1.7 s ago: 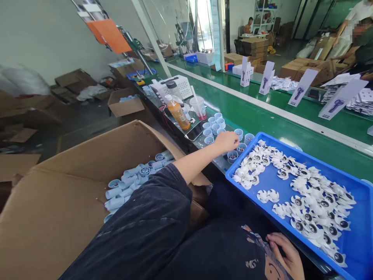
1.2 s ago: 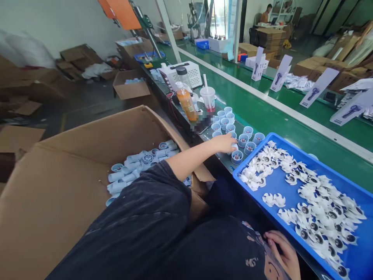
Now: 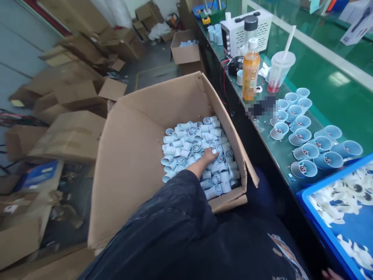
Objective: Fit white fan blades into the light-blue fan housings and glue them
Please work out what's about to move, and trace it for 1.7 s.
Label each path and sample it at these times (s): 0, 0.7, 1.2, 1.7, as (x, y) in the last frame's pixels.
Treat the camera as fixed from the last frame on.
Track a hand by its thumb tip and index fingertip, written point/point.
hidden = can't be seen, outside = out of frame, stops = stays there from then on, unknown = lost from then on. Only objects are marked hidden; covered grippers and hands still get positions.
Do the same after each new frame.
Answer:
left hand: (217, 153)/(213, 150) (217, 162)/(216, 159) (214, 155)/(216, 157) (208, 161)/(213, 161)

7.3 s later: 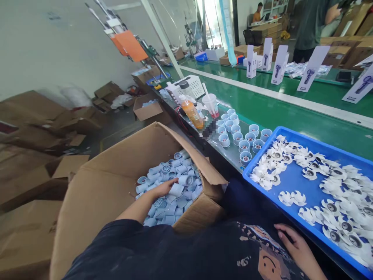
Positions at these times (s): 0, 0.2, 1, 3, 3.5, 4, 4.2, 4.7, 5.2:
light-blue fan housing: (177, 189) (161, 175) (234, 150) (231, 155) stops
light-blue fan housing: hidden hidden hidden (255, 128) (255, 128) (255, 128) (255, 128) (257, 133) (277, 120)
left hand: (177, 189)/(182, 186) (167, 175)/(170, 168) (232, 148)/(237, 149) unknown
right hand: (278, 232)/(273, 227) (281, 236)/(276, 232) (303, 266)/(294, 257) unknown

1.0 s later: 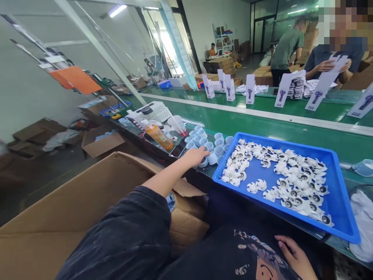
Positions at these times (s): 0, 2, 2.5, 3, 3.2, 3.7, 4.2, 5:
light-blue fan housing: hidden (220, 136) (220, 136) (220, 136) (220, 136) (222, 140) (227, 125) (330, 233)

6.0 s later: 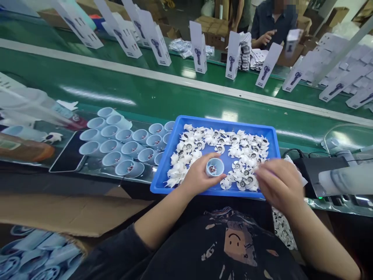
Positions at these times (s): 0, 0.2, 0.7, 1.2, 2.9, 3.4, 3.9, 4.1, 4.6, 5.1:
glue dispenser bottle with green cap: (347, 180) (347, 180) (347, 180) (347, 180) hidden outside (364, 187) (359, 192) (343, 194) (338, 177)
light-blue fan housing: (214, 167) (215, 162) (218, 176) (229, 185) (218, 115) stops
light-blue fan housing: (170, 126) (170, 126) (170, 126) (170, 126) hidden (149, 97) (267, 210) (276, 218) (244, 187) (206, 163)
white fan blade: hidden hidden (240, 160) (234, 185) hidden hidden hidden hidden hidden hidden
left hand: (224, 173)/(218, 156) (222, 175)/(213, 153) (218, 190)/(218, 160) (233, 190)/(238, 174) (169, 131)/(177, 123) (164, 107)/(153, 96) (276, 233)/(275, 198) (289, 232)/(280, 211) (249, 201)/(251, 173) (217, 170)/(212, 154)
right hand: (241, 163)/(242, 157) (226, 153)/(229, 151) (235, 159)/(234, 158) (233, 186)/(229, 182) unknown

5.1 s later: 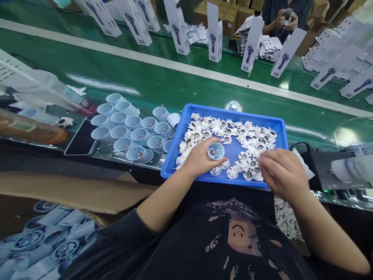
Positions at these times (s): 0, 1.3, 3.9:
glue dispenser bottle with green cap: (353, 169) (353, 169) outside
light-blue fan housing: (216, 151) (237, 177) (263, 101)
left hand: (226, 159)/(221, 143) (242, 182)/(245, 165) unknown
right hand: (255, 161)/(254, 153) (247, 179)/(240, 173) outside

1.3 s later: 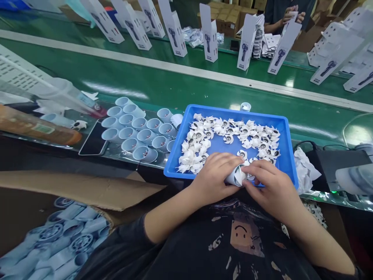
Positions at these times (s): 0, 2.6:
glue dispenser bottle with green cap: (356, 180) outside
light-blue fan housing: (235, 176) (260, 97)
right hand: (246, 178)/(239, 172) outside

